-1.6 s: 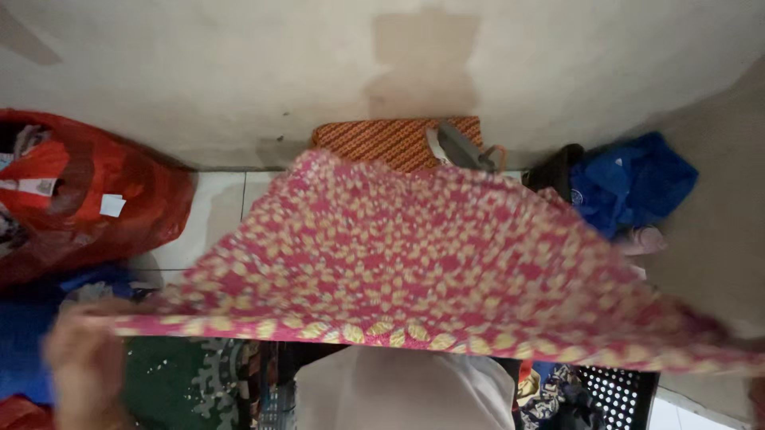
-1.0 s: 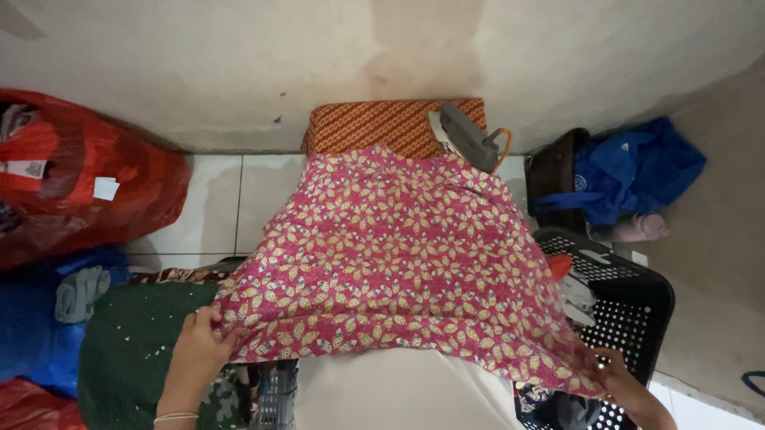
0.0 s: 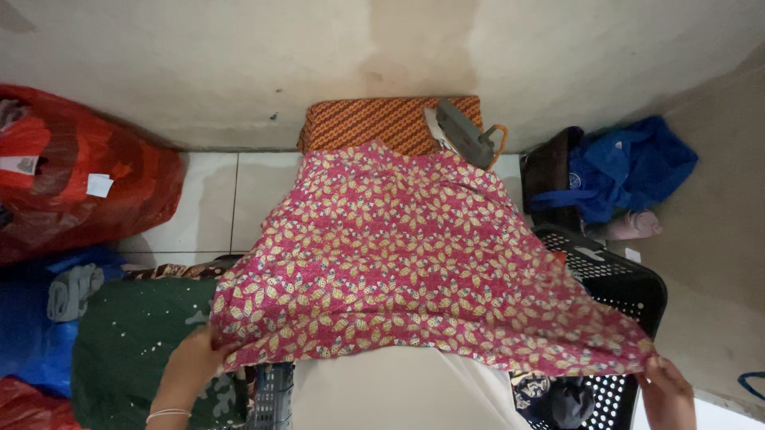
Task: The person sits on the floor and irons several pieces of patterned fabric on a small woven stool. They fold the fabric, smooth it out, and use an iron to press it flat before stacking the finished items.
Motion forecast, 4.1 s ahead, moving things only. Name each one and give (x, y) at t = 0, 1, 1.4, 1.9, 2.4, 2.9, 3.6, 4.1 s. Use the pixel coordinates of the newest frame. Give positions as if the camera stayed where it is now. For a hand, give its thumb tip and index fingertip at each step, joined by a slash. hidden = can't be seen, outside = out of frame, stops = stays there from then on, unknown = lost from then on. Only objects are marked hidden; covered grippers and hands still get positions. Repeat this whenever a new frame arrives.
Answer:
pink floral garment: (394, 257) (407, 256) (400, 279) (401, 188) (399, 220) (395, 267) (396, 240) (400, 269)
left hand: (232, 343)/(218, 337) (161, 326)/(170, 324) (154, 360)/(161, 342) (62, 172)/(12, 131) unknown
right hand: (651, 351)/(638, 345) (702, 355)/(688, 339) (711, 346)/(701, 334) (712, 318)/(706, 309) (686, 317)/(683, 314) (640, 346)/(647, 336) (697, 334)/(710, 322) (623, 398)/(618, 354)

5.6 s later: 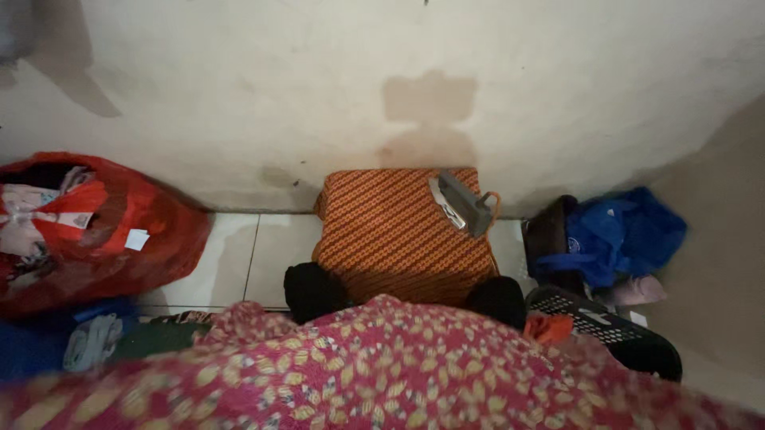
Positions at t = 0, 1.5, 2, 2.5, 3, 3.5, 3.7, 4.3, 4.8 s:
pink floral garment: (382, 370) (465, 277) (446, 248) (428, 246) (415, 250) (381, 118) (401, 111) (387, 261) (387, 271)
left hand: (300, 326)/(292, 324) (464, 350)/(454, 306) (383, 328)/(381, 319) (295, 293)/(286, 286) (205, 234)/(213, 226) (166, 64)/(175, 51) (192, 141)/(194, 133) (315, 378)/(326, 366) (327, 398)/(340, 365)
right hand: (536, 299)/(527, 292) (482, 205)/(472, 205) (548, 156)/(547, 161) (601, 163)/(596, 174) (655, 180)/(645, 194) outside/(578, 8) (609, 47)/(603, 61) (512, 309)/(506, 312) (504, 337)/(503, 332)

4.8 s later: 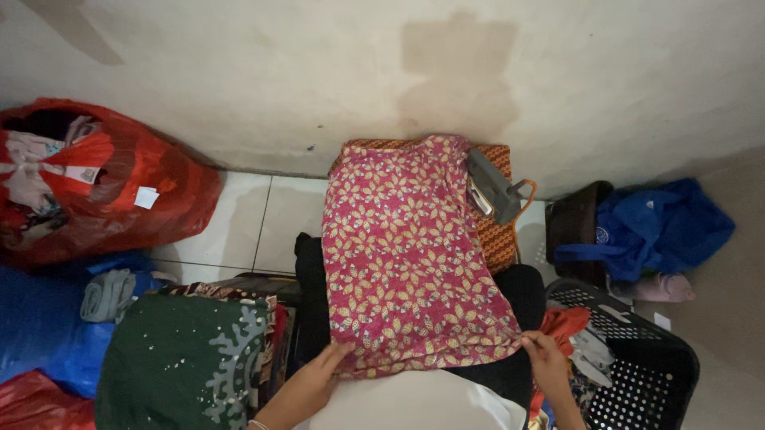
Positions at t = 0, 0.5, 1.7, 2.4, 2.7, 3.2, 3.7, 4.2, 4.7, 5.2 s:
pink floral garment: (406, 257) (405, 259) (403, 251) (488, 262) (485, 215) (487, 173) (444, 245) (433, 284) (432, 296) (424, 299)
left hand: (335, 380)/(351, 349) (331, 381)/(344, 360) (345, 250)/(354, 236) (319, 206)/(315, 189) (285, 176)/(304, 149) (293, 101)/(315, 79) (316, 290)/(344, 274) (315, 334)/(345, 315) (343, 314)/(338, 302) (349, 285)/(327, 263)
right hand: (521, 336)/(521, 330) (517, 353)/(513, 337) (422, 383)/(400, 344) (642, 282)/(649, 271) (724, 234)/(741, 221) (728, 158)/(741, 150) (607, 335)/(597, 329) (585, 375)/(574, 370) (567, 355)/(577, 356) (378, 254)/(373, 236)

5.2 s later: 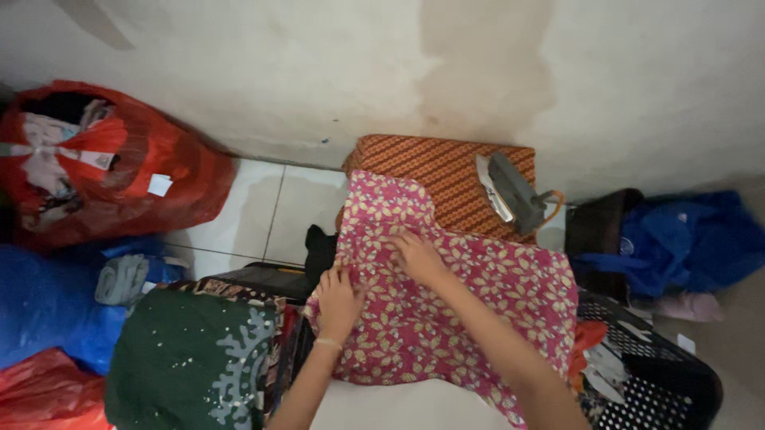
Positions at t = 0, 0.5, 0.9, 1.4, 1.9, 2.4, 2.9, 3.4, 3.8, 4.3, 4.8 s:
pink floral garment: (442, 311) (427, 299) (431, 302) (419, 293) (428, 298) (437, 294) (439, 289) (434, 280) (441, 286) (444, 290) (445, 295)
left hand: (364, 289)/(343, 266) (364, 309)/(355, 294) (384, 336)/(378, 318) (303, 327)/(304, 328) (315, 312)/(310, 297) (355, 307)/(350, 284) (382, 227)/(377, 205) (388, 231)/(392, 222) (401, 286)/(402, 277) (388, 254)/(389, 249) (392, 221)/(390, 211)
right hand: (396, 259)/(391, 239) (382, 243)/(378, 229) (454, 269)/(452, 258) (387, 191)/(390, 185) (397, 223)/(401, 203) (524, 304)/(535, 285) (437, 221)/(440, 209) (409, 193)/(422, 185) (411, 212)/(404, 209) (424, 271)/(422, 270) (428, 229)/(429, 220)

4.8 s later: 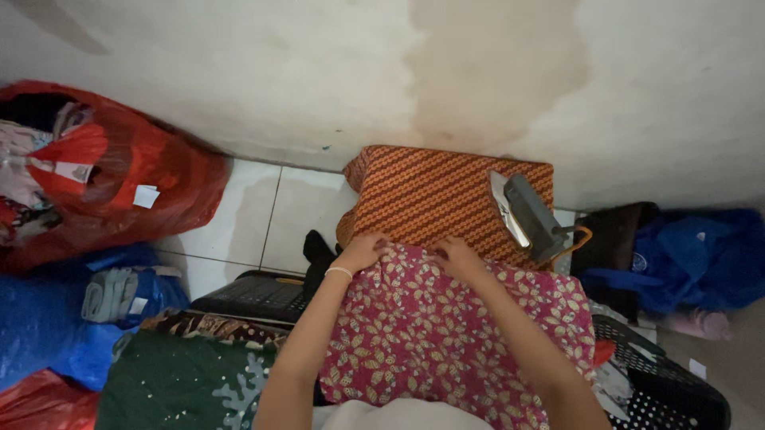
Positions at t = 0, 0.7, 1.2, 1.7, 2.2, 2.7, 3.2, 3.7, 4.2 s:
pink floral garment: (448, 334) (441, 331) (450, 332) (459, 343) (507, 279) (441, 302) (439, 298) (431, 289) (431, 289)
gray iron with orange cord: (527, 216) (527, 216) (527, 216) (527, 216) (527, 216) (527, 216) (527, 216) (518, 205) (475, 168)
left hand: (391, 251)/(389, 238) (384, 254)/(388, 244) (389, 267)/(373, 258) (362, 290)/(363, 270) (305, 242)/(334, 210) (328, 351)/(349, 332) (329, 349)/(341, 336) (330, 347)/(340, 333) (352, 336)/(353, 320)
right hand: (430, 259)/(431, 249) (493, 276)/(495, 259) (559, 279)/(560, 277) (606, 337)/(599, 305) (756, 330)/outside (579, 400)/(570, 377) (556, 395)/(551, 370) (506, 199)/(520, 173) (474, 169)/(470, 147)

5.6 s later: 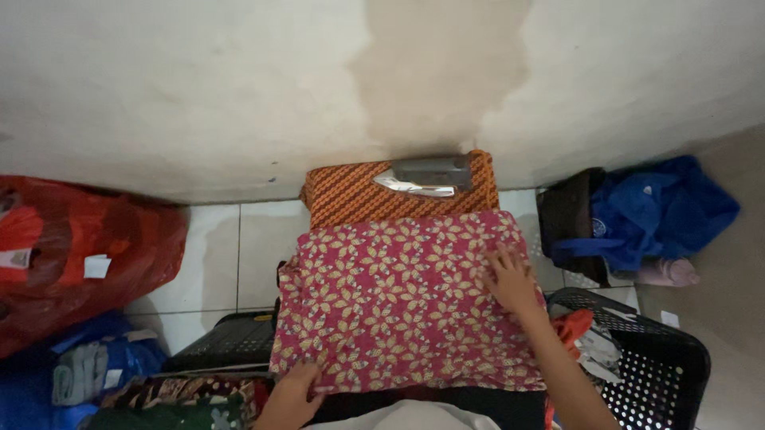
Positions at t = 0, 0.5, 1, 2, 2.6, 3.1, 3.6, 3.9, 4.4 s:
gray iron with orange cord: (426, 177) (426, 177) (432, 179) (458, 260) (469, 269) (512, 234) (389, 260) (353, 251) (407, 231)
left hand: (320, 395)/(317, 371) (345, 275)/(335, 254) (343, 281)/(329, 258) (343, 281)/(329, 257) (345, 281)/(331, 257) (348, 280)/(333, 256) (321, 299)/(306, 278) stops
right hand: (486, 270)/(495, 248) (435, 208)/(433, 189) (426, 184)/(422, 162) (427, 262)/(449, 249) (442, 289)/(450, 267) (487, 223)/(510, 218) (361, 280)/(373, 261) (319, 257)/(337, 245) (381, 239)/(398, 238)

